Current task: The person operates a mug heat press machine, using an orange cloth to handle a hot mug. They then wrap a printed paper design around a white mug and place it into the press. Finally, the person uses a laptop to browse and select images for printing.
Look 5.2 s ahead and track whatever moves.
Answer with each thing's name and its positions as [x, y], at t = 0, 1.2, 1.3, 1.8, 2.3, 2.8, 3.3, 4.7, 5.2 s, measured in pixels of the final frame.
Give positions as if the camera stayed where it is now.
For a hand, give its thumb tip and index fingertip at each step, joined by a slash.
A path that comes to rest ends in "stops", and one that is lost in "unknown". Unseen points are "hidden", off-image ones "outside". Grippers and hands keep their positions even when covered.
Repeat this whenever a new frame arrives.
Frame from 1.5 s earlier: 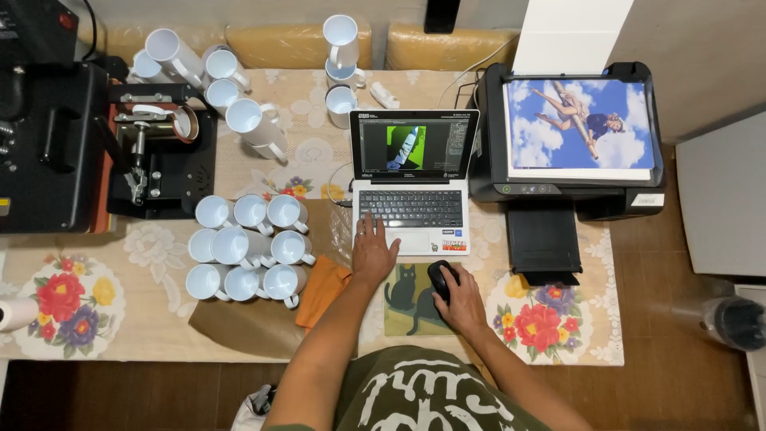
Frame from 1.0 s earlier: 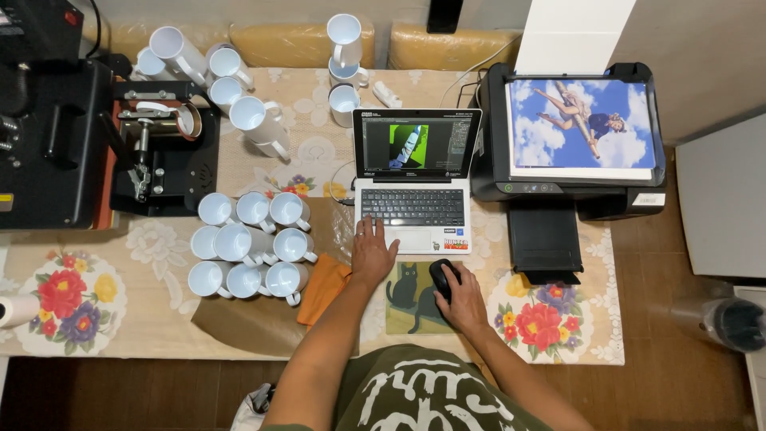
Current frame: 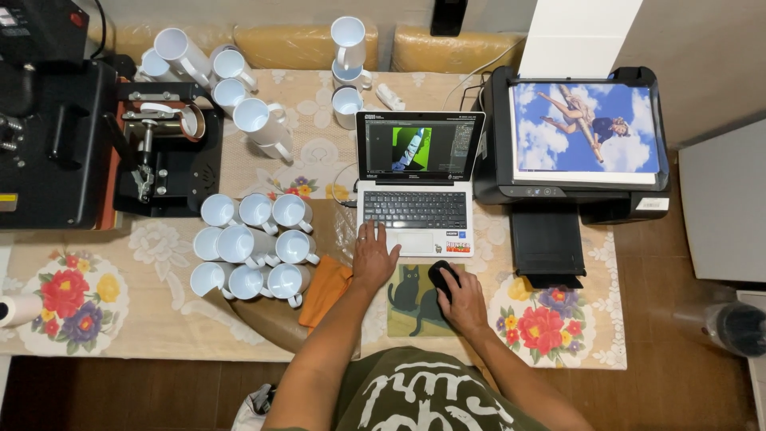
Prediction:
orange cloth: [324, 290] [324, 290] [324, 290] [324, 290] [334, 295] [346, 305] [342, 308] [224, 236] [197, 187]
left hand: [399, 247]/[381, 227] [391, 290]/[374, 268] [387, 300]/[373, 279] [364, 319]/[350, 305] [288, 325]/[283, 314] [210, 319]/[209, 313] [255, 333]/[251, 331] [122, 244]/[125, 243] [102, 241]/[104, 238]
right hand: [439, 288]/[440, 267] [435, 294]/[442, 265] [436, 297]/[446, 267] [421, 313]/[426, 288] [330, 311]/[354, 281] [345, 300]/[351, 305] [344, 305]/[344, 303] [218, 226]/[227, 209] [165, 215]/[157, 162]

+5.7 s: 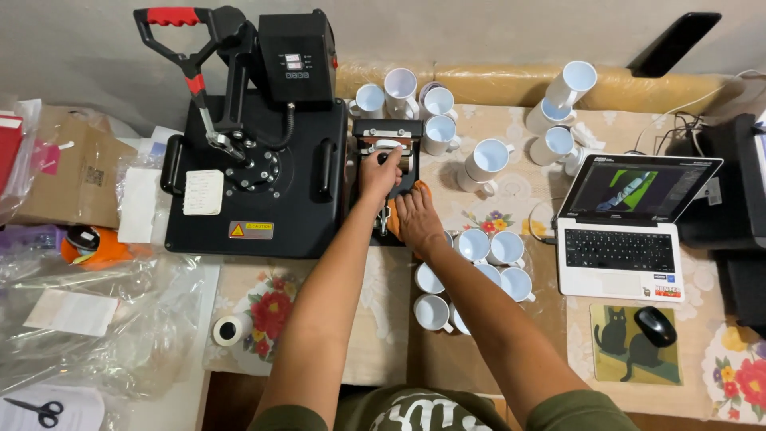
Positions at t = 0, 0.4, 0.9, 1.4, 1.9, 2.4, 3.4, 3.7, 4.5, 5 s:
left hand: [400, 148]/[399, 161] [399, 146]/[401, 163] [394, 150]/[398, 167] [391, 149]/[392, 171] [390, 152]/[392, 170] [391, 150]/[394, 166] [391, 151]/[391, 169] stops
right hand: [397, 227]/[398, 196] [401, 222]/[399, 199] [394, 238]/[396, 209] [398, 238]/[396, 198] [402, 230]/[397, 203] [392, 210]/[392, 200] stops

